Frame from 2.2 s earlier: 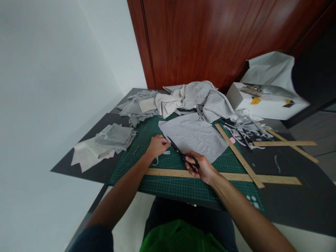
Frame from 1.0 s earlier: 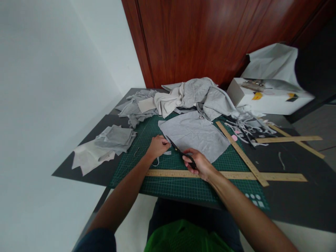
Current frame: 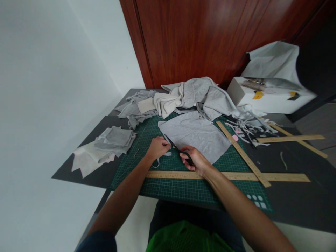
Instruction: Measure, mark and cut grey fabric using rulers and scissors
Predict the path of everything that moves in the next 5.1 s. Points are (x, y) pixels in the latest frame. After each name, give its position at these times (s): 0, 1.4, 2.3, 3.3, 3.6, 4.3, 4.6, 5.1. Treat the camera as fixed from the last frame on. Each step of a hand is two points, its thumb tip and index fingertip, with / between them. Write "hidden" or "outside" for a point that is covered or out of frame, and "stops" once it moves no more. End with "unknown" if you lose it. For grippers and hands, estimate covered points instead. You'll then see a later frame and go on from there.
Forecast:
black scissors: (178, 150) (176, 147) (202, 137) (198, 126) (198, 127) (196, 138) (188, 151) (182, 156)
light grey fabric piece: (195, 136) (196, 136) (196, 142) (203, 149) (202, 149) (201, 150) (201, 147) (201, 147)
left hand: (168, 145)/(167, 150) (166, 145)/(165, 150) (177, 147)/(180, 143) (170, 129)/(172, 130) (165, 129)/(168, 128) (165, 136)/(168, 133) (164, 138)/(164, 136) (165, 139)/(164, 136)
right hand: (179, 154)/(179, 150) (178, 152)/(178, 148) (211, 149)/(208, 135) (198, 138)/(199, 129) (198, 137)/(199, 129) (194, 141)/(194, 136) (189, 153)/(188, 151) (184, 156)/(185, 157)

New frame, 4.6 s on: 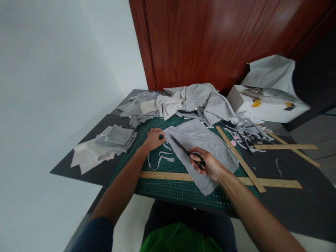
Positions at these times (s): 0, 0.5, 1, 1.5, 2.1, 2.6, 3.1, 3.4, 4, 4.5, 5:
black scissors: (188, 153) (181, 158) (178, 156) (178, 155) (177, 154) (178, 153) (178, 152) (177, 152) (174, 149) (173, 147) (171, 145)
left hand: (164, 139)/(165, 137) (166, 141)/(164, 138) (166, 141)/(162, 146) stops
right hand: (189, 155)/(188, 153) (184, 158)/(185, 159) (179, 156)/(181, 156) (179, 155)/(181, 155) (179, 155)/(180, 155) (179, 155)/(179, 154) (179, 156)/(179, 155) (179, 156)/(178, 154) (177, 154)/(176, 152) (175, 153)/(175, 150) (173, 151)/(173, 148)

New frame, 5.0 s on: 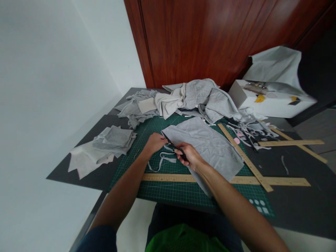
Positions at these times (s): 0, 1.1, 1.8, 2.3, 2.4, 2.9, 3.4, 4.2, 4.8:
black scissors: (173, 146) (190, 144) (191, 146) (201, 152) (201, 152) (201, 152) (201, 152) (195, 147) (195, 146)
light grey fabric piece: (204, 148) (203, 149) (203, 149) (203, 149) (203, 149) (203, 149) (202, 149) (190, 139) (193, 141)
thin grey fabric strip: (162, 156) (160, 152) (163, 151) (191, 141) (200, 143) (253, 138) hidden hidden hidden
left hand: (166, 140)/(164, 146) (153, 140)/(158, 139) (163, 147)/(166, 149) (191, 143)/(193, 139) (198, 142)/(200, 139) (205, 142)/(210, 139) (205, 145)/(204, 137) (197, 134)/(187, 131) (186, 133)/(183, 126)
right hand: (175, 151)/(175, 148) (198, 155)/(191, 146) (198, 155)/(193, 152) (189, 149)/(188, 141) (199, 146)/(195, 141) (248, 138)/(246, 134) (237, 139)/(236, 135) (216, 151)/(213, 139) (207, 144)/(207, 136)

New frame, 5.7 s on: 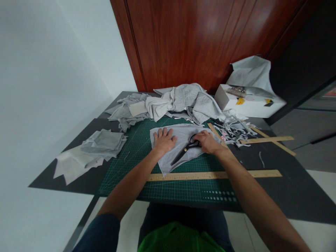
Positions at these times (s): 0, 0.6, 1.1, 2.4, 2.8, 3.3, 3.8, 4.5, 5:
black scissors: (186, 149) (201, 146) (195, 142) (189, 134) (190, 134) (193, 136) (196, 141) (201, 158) (195, 170)
light grey fabric piece: (181, 145) (180, 143) (180, 143) (181, 141) (180, 141) (180, 140) (180, 134) stops
left hand: (175, 137)/(171, 130) (172, 135)/(169, 129) (184, 143)/(183, 134) (155, 134)/(155, 133) (153, 134)/(153, 133) (176, 143)/(178, 136) (178, 140)/(179, 130) (171, 147)/(172, 145) (172, 159)/(173, 157)
right hand: (203, 144)/(192, 141) (217, 147)/(208, 144) (196, 151)/(196, 151) (184, 142)/(189, 142) (184, 141)/(190, 141) (187, 140)/(193, 142) (192, 143)/(195, 146) (197, 154)/(201, 158) (191, 165)/(195, 169)

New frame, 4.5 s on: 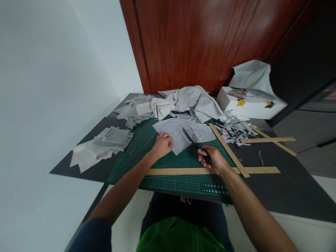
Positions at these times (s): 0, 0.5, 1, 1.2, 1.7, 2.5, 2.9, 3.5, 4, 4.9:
black scissors: (196, 146) (190, 155) (193, 168) (194, 171) (190, 172) (186, 168) (186, 168) (186, 168) (184, 165) (179, 159)
left hand: (173, 144)/(174, 143) (174, 155)/(174, 154) (170, 154)/(172, 155) (172, 153)/(172, 156) stops
right hand: (196, 150)/(200, 153) (191, 159)/(195, 163) (195, 173)/(198, 178) (197, 175)/(200, 180) (190, 171)/(192, 178) (187, 170)/(190, 175) (187, 172)/(191, 176) (187, 174)/(191, 176) (185, 171)/(189, 175) (180, 165)/(184, 170)

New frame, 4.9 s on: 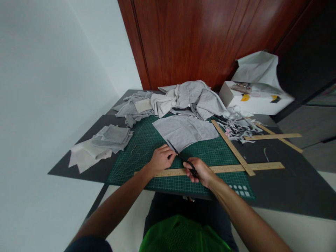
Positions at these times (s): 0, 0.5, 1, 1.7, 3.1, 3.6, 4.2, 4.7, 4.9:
black scissors: (182, 158) (180, 156) (178, 154) (175, 149) (170, 142) (170, 141) (168, 139) (167, 137) (170, 140)
right hand: (182, 164)/(187, 169) (180, 161)/(185, 165) (179, 158)/(183, 163) (177, 154)/(180, 160) (171, 146)/(173, 150) (170, 145)/(172, 148) (169, 142)/(170, 146) (167, 141)/(168, 143) (170, 144)/(173, 146)

